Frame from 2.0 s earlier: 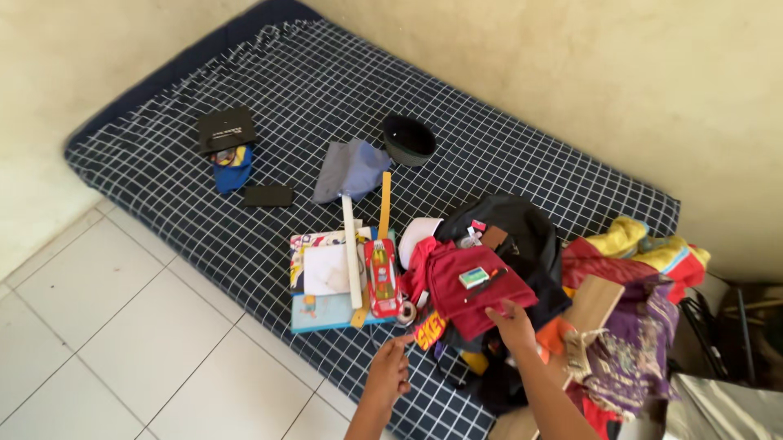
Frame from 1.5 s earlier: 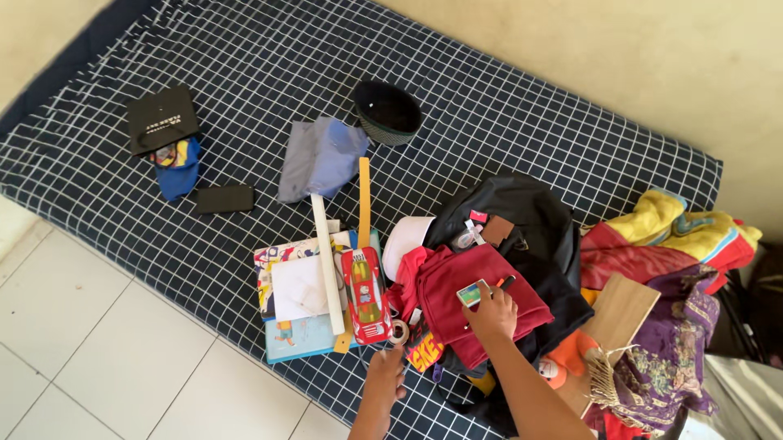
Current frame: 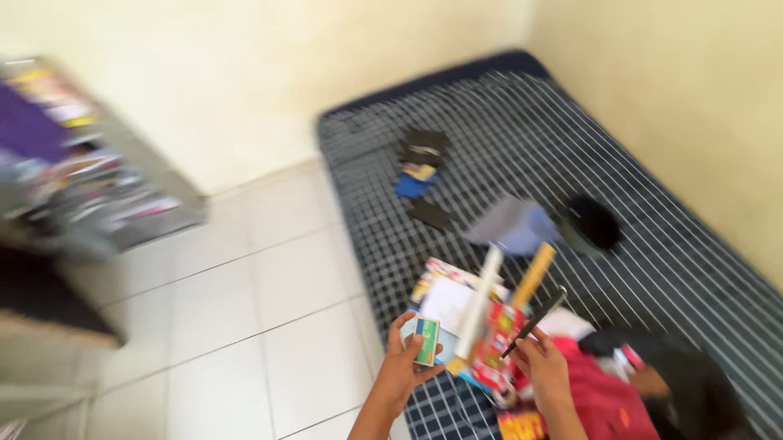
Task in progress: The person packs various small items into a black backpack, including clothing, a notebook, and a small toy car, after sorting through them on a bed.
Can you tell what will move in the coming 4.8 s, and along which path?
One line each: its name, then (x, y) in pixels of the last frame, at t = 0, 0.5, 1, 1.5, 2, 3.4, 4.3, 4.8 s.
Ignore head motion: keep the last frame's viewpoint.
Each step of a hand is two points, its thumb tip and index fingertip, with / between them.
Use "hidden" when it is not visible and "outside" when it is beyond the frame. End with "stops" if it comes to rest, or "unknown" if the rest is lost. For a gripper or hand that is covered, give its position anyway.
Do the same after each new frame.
small green and blue box: (426, 341) outside outside outside outside outside outside outside
black pen: (533, 323) (247, 351) outside outside outside outside outside outside
black door: (49, 299) (49, 299) (49, 299) (49, 299) (49, 299) outside outside outside
left hand: (418, 335)/(415, 319) outside outside outside outside outside outside outside
right hand: (522, 341)/(525, 327) (207, 425)/(195, 421) outside outside outside outside outside outside

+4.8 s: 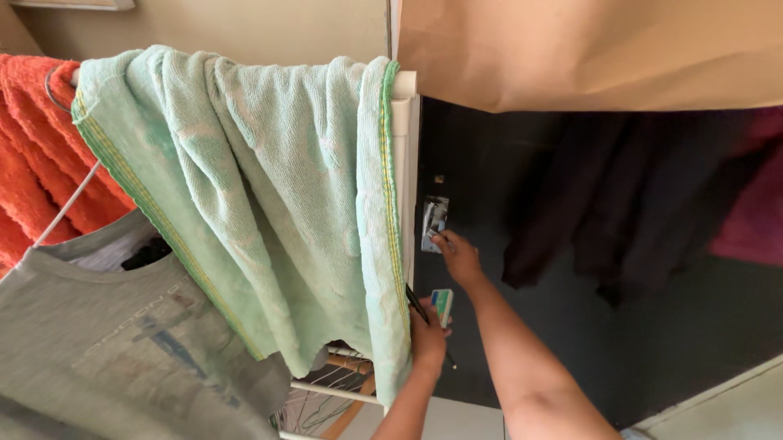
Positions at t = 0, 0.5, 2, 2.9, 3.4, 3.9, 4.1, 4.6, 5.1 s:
small green and blue box: (440, 306) (456, 323) outside outside outside outside outside hidden hidden
black pen: (427, 321) (440, 313) outside outside outside outside outside outside outside
black door: (581, 269) outside stops
left hand: (432, 307)/(432, 302) (448, 323)/(442, 315) outside outside outside outside outside outside outside
right hand: (434, 239)/(438, 240) (462, 259)/(467, 237) outside outside outside outside outside outside outside

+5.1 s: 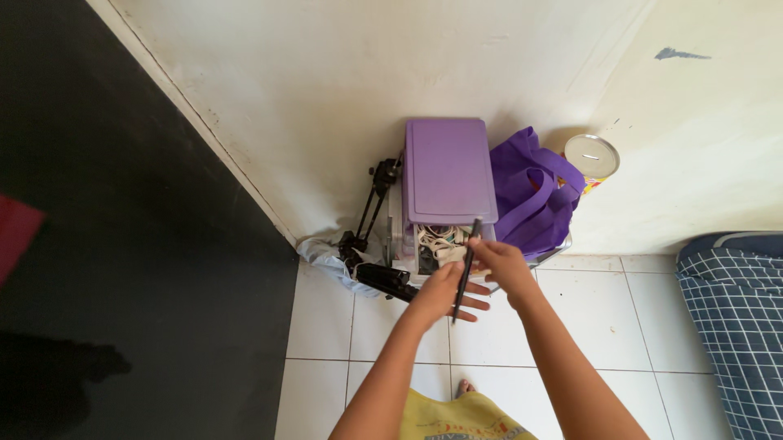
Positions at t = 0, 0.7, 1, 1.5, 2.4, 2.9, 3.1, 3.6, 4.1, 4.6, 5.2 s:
black pen: (466, 270) (437, 265) (434, 257) (437, 258) hidden hidden hidden hidden hidden hidden hidden
translucent purple drawer: (449, 251) (449, 251) (449, 251) (449, 251) (449, 251) (449, 251) (463, 252) (454, 232) (464, 229) (464, 229) hidden
left hand: (458, 262)/(475, 269) (424, 254)/(410, 259) (426, 255)/(410, 253) (429, 261)/(413, 256) (425, 231)/(423, 224) (457, 287)/(432, 220) (449, 290)/(431, 208) (435, 233)/(430, 205) (425, 235)/(432, 208) (667, 326)/(696, 300) outside
right hand: (475, 240)/(468, 249) (423, 235)/(429, 226) (432, 300)/(430, 266) (433, 244)/(440, 237) (480, 241)/(481, 236) (474, 261)/(488, 213) (487, 294)/(488, 206) (477, 234)/(484, 208) (480, 244)/(488, 214) (751, 341)/outside outside

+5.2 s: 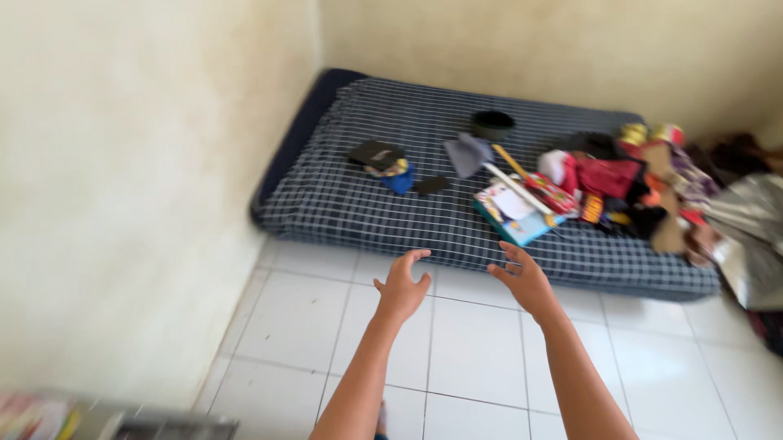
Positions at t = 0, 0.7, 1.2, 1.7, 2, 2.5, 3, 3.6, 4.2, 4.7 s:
folded dark red cloth: (606, 176) (606, 176) (606, 176) (606, 176) (606, 176) (606, 176) (606, 176) (606, 176) (575, 175) (606, 137)
left hand: (429, 276)/(428, 256) (536, 202)/(539, 193) (553, 174)/(555, 169) (545, 137)/(546, 135) (541, 137)/(543, 132) (559, 143)/(559, 142) (553, 144)/(551, 144) (570, 111)/(571, 118) (551, 143)/(551, 150) (562, 125)/(562, 131)
right hand: (489, 267)/(504, 245) (628, 265)/(643, 268) (620, 201)/(627, 206) (609, 159)/(617, 161) (615, 159)/(619, 163) (602, 146)/(604, 143) (588, 139)/(586, 133) (581, 119)/(577, 120) (599, 150)/(608, 147) (639, 110)/(631, 113)

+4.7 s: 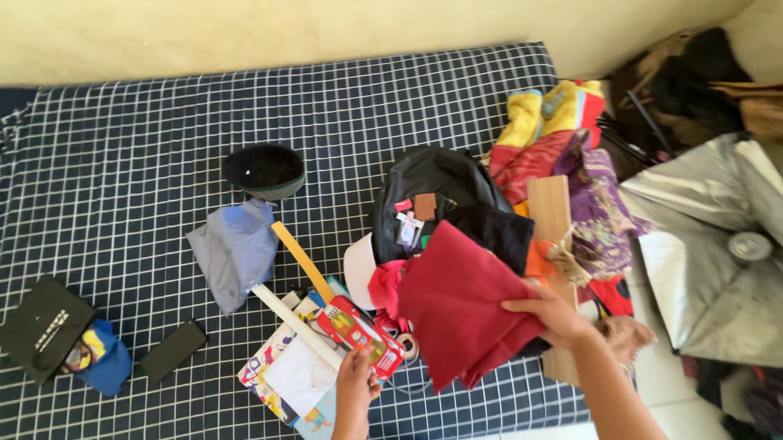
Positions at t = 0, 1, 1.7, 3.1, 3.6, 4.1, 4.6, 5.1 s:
folded dark red cloth: (465, 306) outside (733, 231) (574, 162) stops
black shirt with yellow lettering: (495, 235) (495, 235) (495, 235) (495, 235) (495, 235) (501, 257) (494, 231) (573, 250)
small orange stick: hidden hidden (438, 322) (425, 343) (428, 339) (420, 341) (425, 322) (449, 288)
left hand: (365, 351)/(372, 348) (439, 409)/(446, 411) (455, 338)/(459, 338) (428, 331)/(430, 329) (431, 325)/(433, 325) (425, 331)/(426, 329) (428, 315)/(430, 312) (459, 280)/(462, 276)
right hand: (510, 306)/(500, 287) outside (667, 239)/(703, 203) (463, 208)/(464, 209) (471, 247)/(463, 240) (512, 227)/(524, 215) (505, 222)/(498, 220) (618, 200)/(595, 205)

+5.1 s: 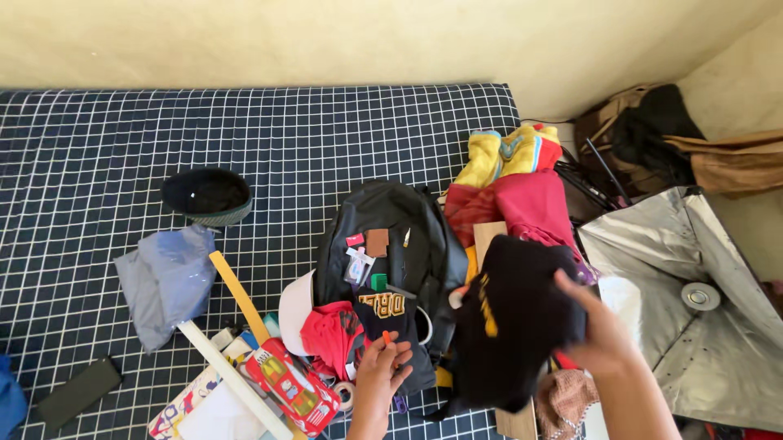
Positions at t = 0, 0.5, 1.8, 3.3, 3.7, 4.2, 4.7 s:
black shirt with yellow lettering: (514, 320) (529, 214) (512, 249) stops
small orange stick: (387, 337) (361, 366) (352, 350) (351, 336) (355, 332) (363, 301) (351, 312)
small dark blue clip: hidden hidden hidden hidden (394, 277) (369, 294) (361, 304)
left hand: (390, 342)/(396, 334) (366, 371)/(372, 364) (354, 356)/(362, 351) (351, 340)/(361, 336) (354, 335)/(362, 331) (365, 307)/(372, 299) (358, 312)/(362, 309)
right hand: (562, 276)/(539, 274) (555, 269)/(551, 268) (412, 271)/(416, 272) (404, 257)/(413, 255) (394, 266)/(394, 264) (367, 302)/(375, 288) (365, 310)/(368, 287)

